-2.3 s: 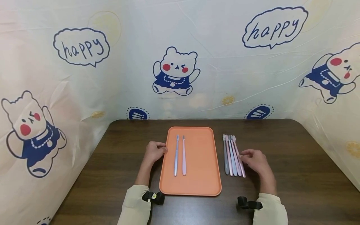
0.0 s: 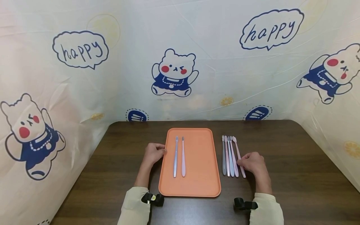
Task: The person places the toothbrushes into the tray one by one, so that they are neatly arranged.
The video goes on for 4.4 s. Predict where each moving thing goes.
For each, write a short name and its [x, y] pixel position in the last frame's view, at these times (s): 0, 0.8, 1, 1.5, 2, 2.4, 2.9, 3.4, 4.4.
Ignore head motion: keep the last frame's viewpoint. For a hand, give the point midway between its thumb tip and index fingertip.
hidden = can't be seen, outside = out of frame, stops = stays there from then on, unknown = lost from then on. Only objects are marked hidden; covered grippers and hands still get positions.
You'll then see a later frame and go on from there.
slim pink toothbrush: [240, 157] [241, 156] [242, 155] [240, 154] [237, 152] [234, 152] [228, 151] [222, 151] [215, 149]
right hand: [236, 165] [237, 164] [237, 162] [235, 160] [233, 159] [229, 158] [224, 157] [217, 157] [210, 155]

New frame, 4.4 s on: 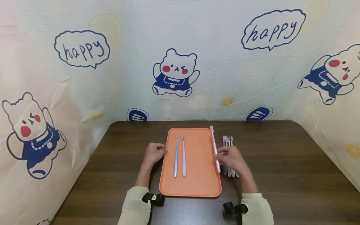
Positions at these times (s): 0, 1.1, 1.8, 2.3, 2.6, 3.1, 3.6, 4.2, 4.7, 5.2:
slim pink toothbrush: [215, 149] [206, 150] [202, 150] [199, 150] [198, 150] [195, 153] [192, 156] stops
right hand: [210, 155] [202, 155] [197, 156] [194, 156] [193, 156] [190, 158] [186, 160] stops

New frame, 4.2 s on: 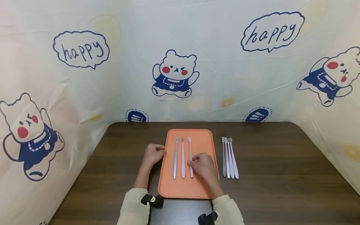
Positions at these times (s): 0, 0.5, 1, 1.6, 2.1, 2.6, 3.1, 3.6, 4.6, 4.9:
right hand: [185, 162] [185, 163] [185, 162] [189, 157] [193, 155] [197, 154] [200, 154] [205, 152] [214, 152] [218, 151]

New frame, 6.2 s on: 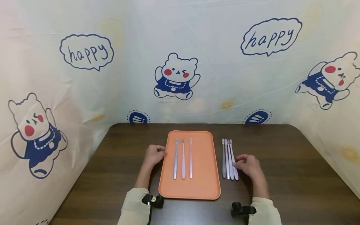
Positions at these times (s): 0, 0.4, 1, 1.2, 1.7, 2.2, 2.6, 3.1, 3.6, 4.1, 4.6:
pale pink wide-handled toothbrush: [233, 160] [234, 160] [234, 160] [234, 160] [234, 161] [235, 160] [233, 159] [234, 157] [230, 156] [228, 155] [224, 155]
right hand: [231, 163] [231, 163] [231, 165] [231, 165] [230, 166] [231, 165] [229, 164] [229, 162] [226, 161] [223, 160] [219, 159]

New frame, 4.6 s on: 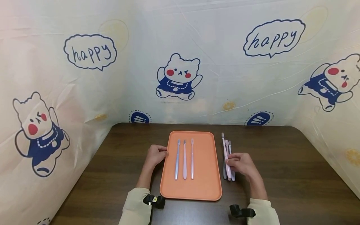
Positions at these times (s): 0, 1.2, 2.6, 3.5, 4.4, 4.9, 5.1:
pale pink wide-handled toothbrush: [226, 156] [219, 154] [210, 155] [205, 156] [201, 158] stops
right hand: [221, 161] [214, 159] [205, 159] [200, 160] [196, 161] stops

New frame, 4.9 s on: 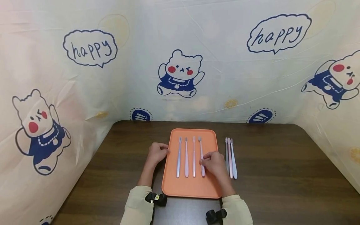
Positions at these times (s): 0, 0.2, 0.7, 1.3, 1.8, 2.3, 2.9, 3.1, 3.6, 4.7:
right hand: [196, 161] [196, 161] [197, 162] [198, 160] [202, 156] [207, 155] [212, 155] [215, 155] [222, 154] [230, 159]

